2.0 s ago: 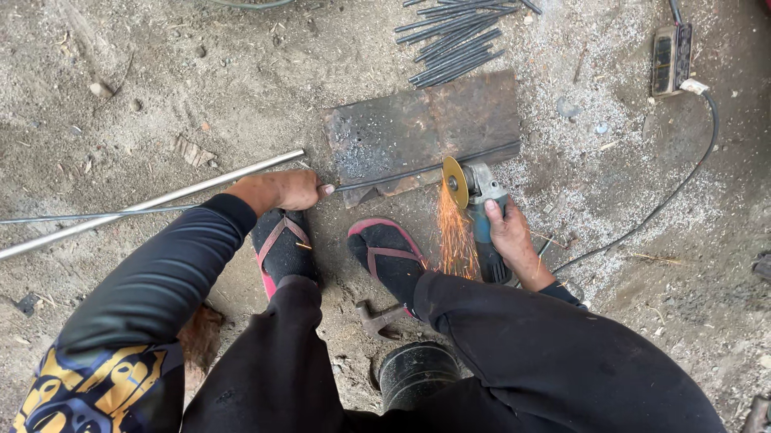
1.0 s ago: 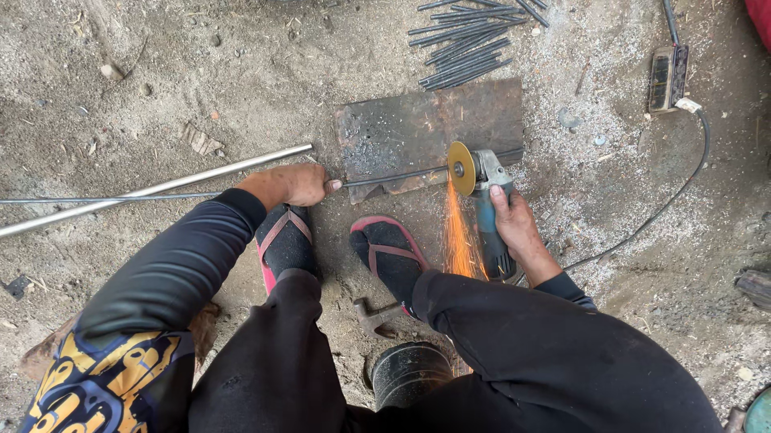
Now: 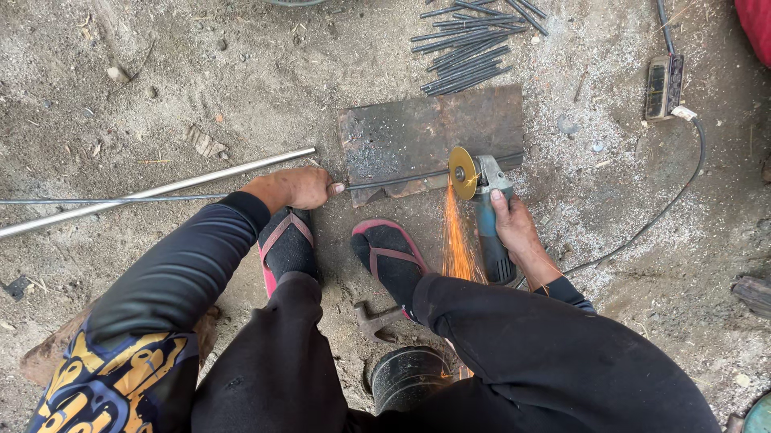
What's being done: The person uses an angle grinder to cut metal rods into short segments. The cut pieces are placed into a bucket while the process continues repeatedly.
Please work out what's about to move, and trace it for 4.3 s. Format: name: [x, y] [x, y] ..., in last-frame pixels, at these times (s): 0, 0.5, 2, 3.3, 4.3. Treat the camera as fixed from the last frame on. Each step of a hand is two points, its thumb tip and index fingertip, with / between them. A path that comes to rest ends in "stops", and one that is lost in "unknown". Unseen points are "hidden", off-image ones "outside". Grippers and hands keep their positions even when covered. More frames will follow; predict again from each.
blue angle grinder with yellow disc: [488, 207] [488, 210] [550, 202] [539, 202] [543, 203]
long thin dark metal rod: [347, 188] [347, 188] [331, 193] [324, 189] [335, 185]
left hand: [346, 183]/[321, 194] [345, 184]/[318, 197] [327, 190]/[316, 188] [319, 187]/[298, 196] [331, 185]/[306, 195]
right hand: [495, 192]/[490, 199] [493, 193]/[489, 200] [597, 194]/[554, 180] [584, 192]/[539, 182] [587, 197]/[542, 185]

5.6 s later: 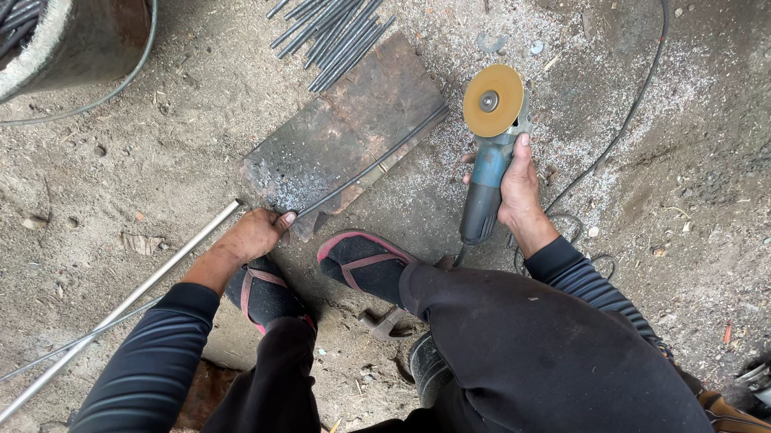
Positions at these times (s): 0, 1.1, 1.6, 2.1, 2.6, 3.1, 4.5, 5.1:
blue angle grinder with yellow disc: [492, 156] [449, 195] [447, 188] [444, 181] [444, 179] [448, 182] [434, 114] [502, 124]
long thin dark metal rod: [300, 214] [312, 207] [314, 207] [314, 205] [315, 203] [316, 205] [268, 233] [270, 226]
left hand: [296, 216]/[284, 239] [308, 207]/[292, 225] [310, 205]/[295, 220] [308, 204]/[296, 215] [310, 205]/[297, 221] [310, 204]/[298, 217] [258, 227]/[253, 217] [260, 232]/[257, 231]
right hand: [531, 132]/[487, 133] [447, 186]/[455, 170] [446, 179]/[455, 170] [440, 168]/[447, 165] [440, 167]/[447, 161] [441, 169]/[449, 161] [441, 87]/[433, 97] [548, 93]/[497, 91]

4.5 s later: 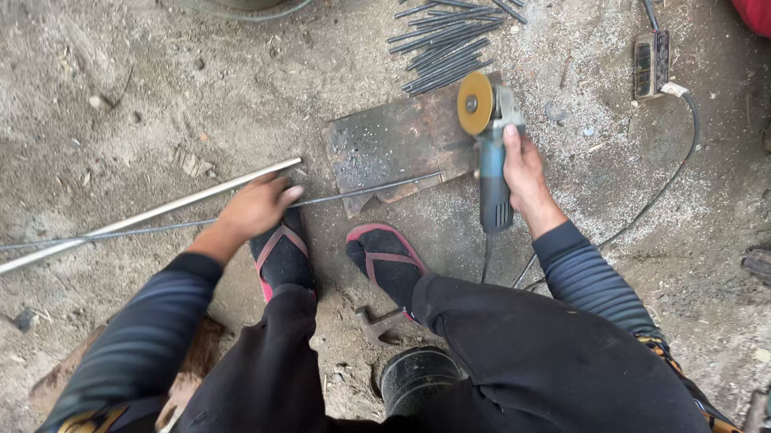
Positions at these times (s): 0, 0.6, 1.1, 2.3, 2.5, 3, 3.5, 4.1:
blue angle grinder with yellow disc: [492, 147] [547, 172] [547, 184] [481, 216] [482, 215] [478, 210] [479, 204] [481, 198]
long thin dark metal rod: [301, 203] [305, 198] [315, 192] [319, 196] stops
left hand: [298, 193]/[289, 185] [298, 199]/[288, 199] [309, 193]/[297, 197] [314, 194]/[300, 201] [316, 194]/[302, 202] stops
right hand: [510, 126]/[492, 133] [597, 157]/[549, 145] [592, 171]/[545, 161] [485, 205]/[484, 197] [485, 204]/[485, 196] [486, 200]/[485, 200] [486, 191]/[484, 191] [487, 184]/[488, 188]

